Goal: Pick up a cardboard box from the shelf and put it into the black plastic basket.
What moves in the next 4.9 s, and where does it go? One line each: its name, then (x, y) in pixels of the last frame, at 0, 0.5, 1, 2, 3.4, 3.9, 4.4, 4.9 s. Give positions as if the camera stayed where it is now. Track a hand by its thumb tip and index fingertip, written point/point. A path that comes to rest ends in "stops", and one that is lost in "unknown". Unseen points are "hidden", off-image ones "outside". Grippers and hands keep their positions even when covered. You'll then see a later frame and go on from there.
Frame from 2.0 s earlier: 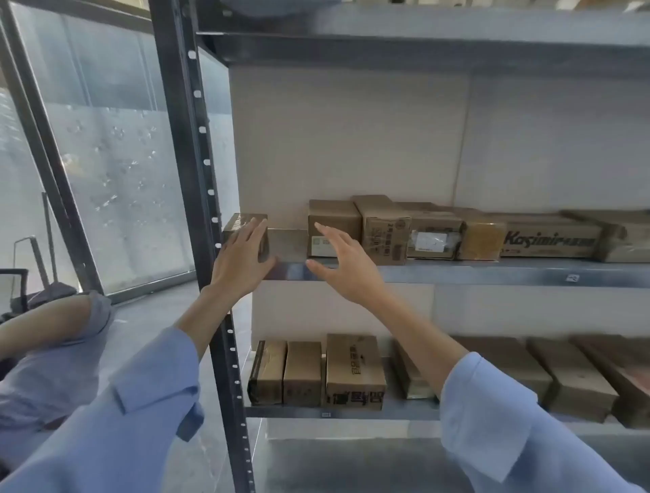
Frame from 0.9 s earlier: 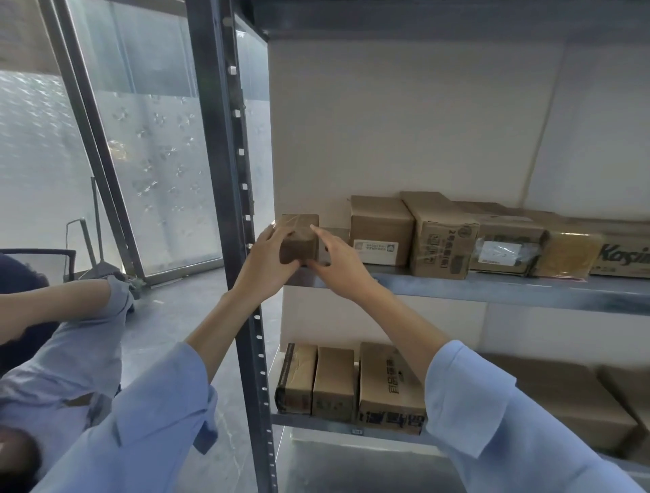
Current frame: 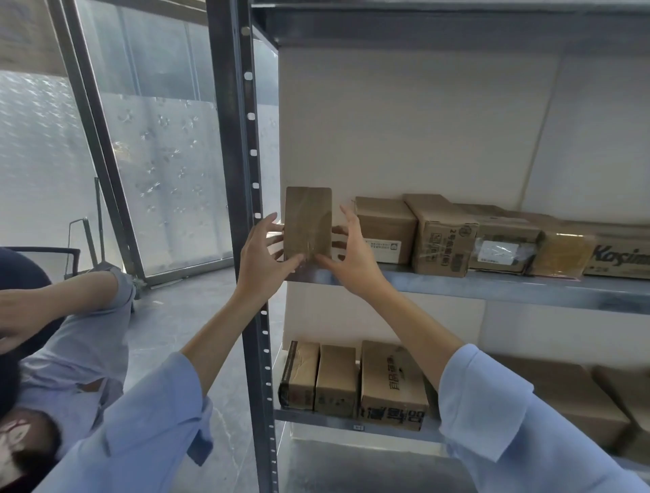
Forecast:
square cardboard box with handwritten number: (385, 231) (385, 231) (385, 231) (385, 231) (383, 227) (378, 227) (357, 232) (359, 231)
left hand: (304, 257)/(279, 216) (313, 245)/(284, 198) (308, 250)/(292, 218) (302, 246)/(295, 222) (371, 233)/(360, 198) (361, 239)/(365, 212) (344, 240)/(338, 209) (346, 241)/(336, 209)
right hand: (310, 258)/(341, 206) (317, 245)/(332, 204) (312, 249)/(337, 217) (316, 243)/(319, 226) (382, 232)/(393, 199) (379, 235)/(388, 201) (369, 240)/(381, 208) (371, 239)/(380, 212)

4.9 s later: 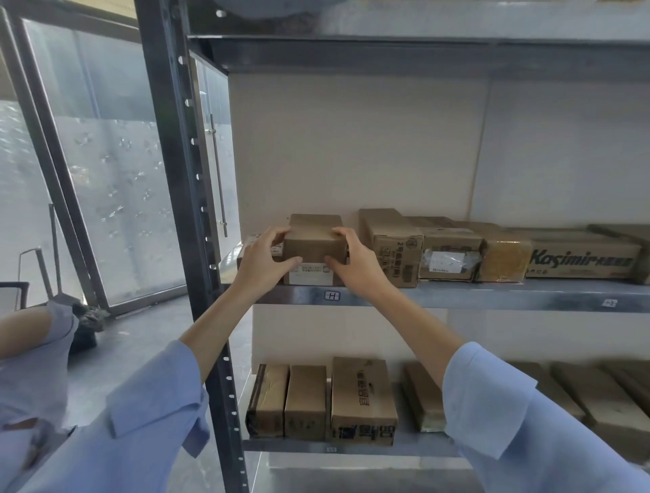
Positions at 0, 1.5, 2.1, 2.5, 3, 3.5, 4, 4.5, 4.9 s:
square cardboard box with handwritten number: (314, 249) (315, 233) (308, 224) (315, 231) (313, 246) (306, 249) stops
left hand: (302, 259)/(290, 228) (303, 243)/(285, 225) (309, 262)/(273, 211) (310, 256)/(281, 212) (307, 262)/(287, 226) (300, 258)/(281, 224) (298, 242)/(278, 209) (347, 236)/(329, 201) (390, 244)/(373, 207)
right hand: (326, 256)/(333, 230) (322, 242)/(350, 222) (310, 265)/(352, 209) (320, 259)/(350, 213) (318, 266)/(339, 224) (311, 260)/(332, 224) (318, 234)/(334, 203) (368, 225)/(382, 194) (406, 250)/(424, 213)

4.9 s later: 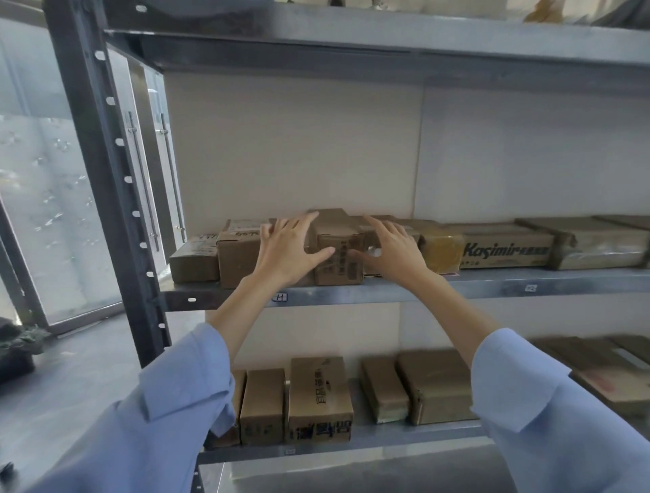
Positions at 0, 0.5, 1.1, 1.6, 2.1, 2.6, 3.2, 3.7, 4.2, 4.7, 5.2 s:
long cardboard box with blue sticky note: (336, 246) (336, 246) (334, 246) (337, 218) (327, 207) (341, 206) (326, 233) (315, 238) (336, 237) (378, 274) (486, 280)
left hand: (332, 243)/(316, 208) (332, 249)/(317, 220) (328, 248)/(313, 221) (333, 243)/(310, 199) (324, 234)/(298, 202) (334, 242)/(309, 198) (324, 255)/(303, 226) (317, 271)/(294, 220) (314, 237)/(316, 211) (352, 267)/(324, 203) (442, 269)/(402, 229)
right hand: (349, 249)/(366, 213) (343, 252)/(351, 220) (332, 252)/(342, 222) (334, 248)/(352, 209) (333, 246)/(367, 204) (332, 247)/(372, 201) (327, 270)/(357, 227) (319, 283)/(350, 223) (352, 284)/(374, 225) (415, 313)/(421, 254) (563, 311)/(590, 283)

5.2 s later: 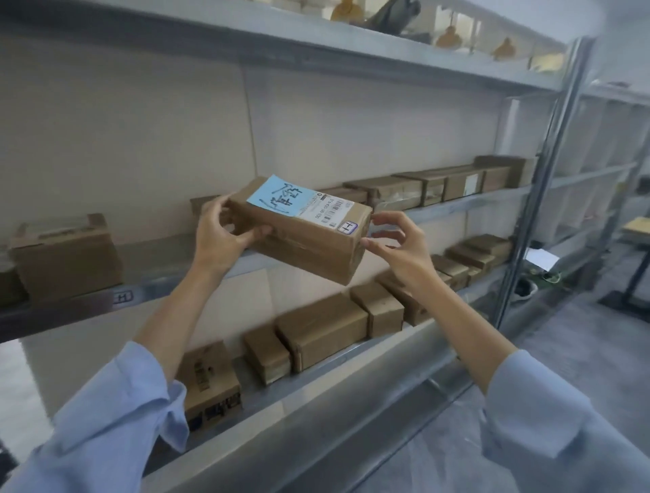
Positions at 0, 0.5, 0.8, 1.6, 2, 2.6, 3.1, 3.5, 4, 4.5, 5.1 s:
long cardboard box with blue sticky note: (300, 229) (489, 233) outside outside outside outside outside outside outside outside outside
left hand: (275, 229)/(239, 201) (419, 237)/(397, 218) (551, 255)/(539, 234) outside outside outside outside outside outside outside outside
right hand: (358, 241)/(372, 218) (538, 234)/(529, 217) outside outside outside outside outside outside outside outside outside

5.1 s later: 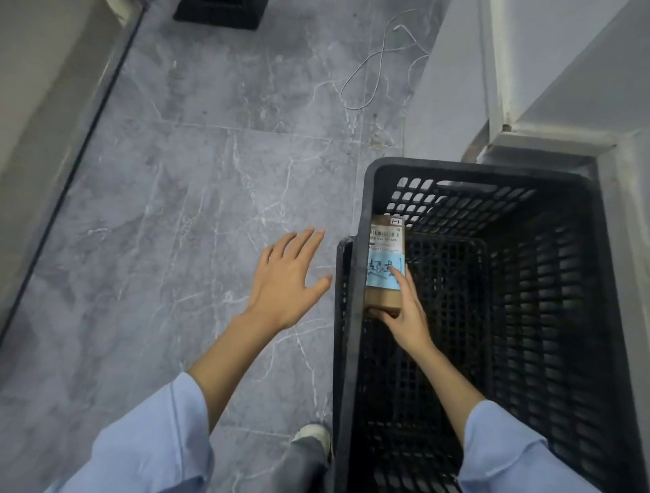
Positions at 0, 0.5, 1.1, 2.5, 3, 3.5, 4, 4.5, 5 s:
long cardboard box with blue sticky note: (384, 264) (383, 266) (409, 301) hidden hidden hidden hidden hidden hidden
left hand: (329, 273)/(319, 228) (329, 273)/(318, 228) (119, 41)/outside unknown
right hand: (372, 309)/(390, 268) (379, 317)/(391, 271) (357, 131)/(401, 36) unknown

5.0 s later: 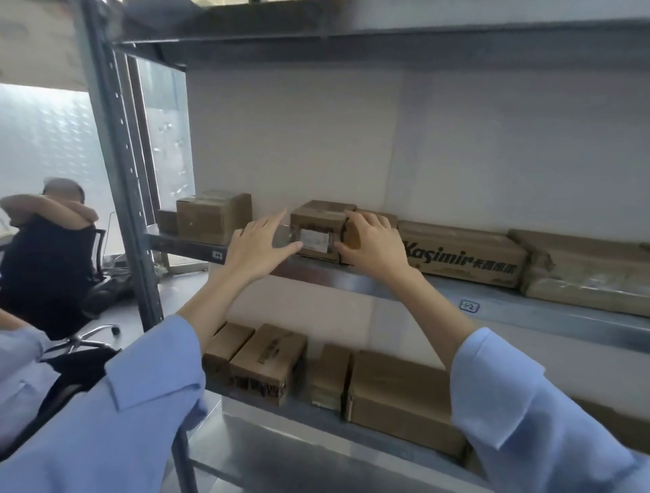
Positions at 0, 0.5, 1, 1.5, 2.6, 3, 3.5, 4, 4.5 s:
taped cardboard box with printed text and white label: (320, 230) (316, 228) (291, 226) (288, 227) (288, 207) (287, 203) (290, 215) (288, 221) (286, 225)
left hand: (300, 239)/(283, 205) (306, 226)/(300, 193) (280, 226)/(279, 198) (277, 228)/(275, 202) (273, 218)/(266, 188) (269, 215)/(263, 196) (275, 229)/(266, 193) (277, 234)/(268, 197) (276, 233)/(272, 202)
right hand: (336, 239)/(348, 209) (327, 230)/(342, 205) (300, 230)/(312, 205) (296, 234)/(310, 206) (290, 235)/(326, 183) (290, 216)/(322, 203) (288, 235)/(320, 204) (287, 236)/(316, 205) (288, 236)/(314, 209)

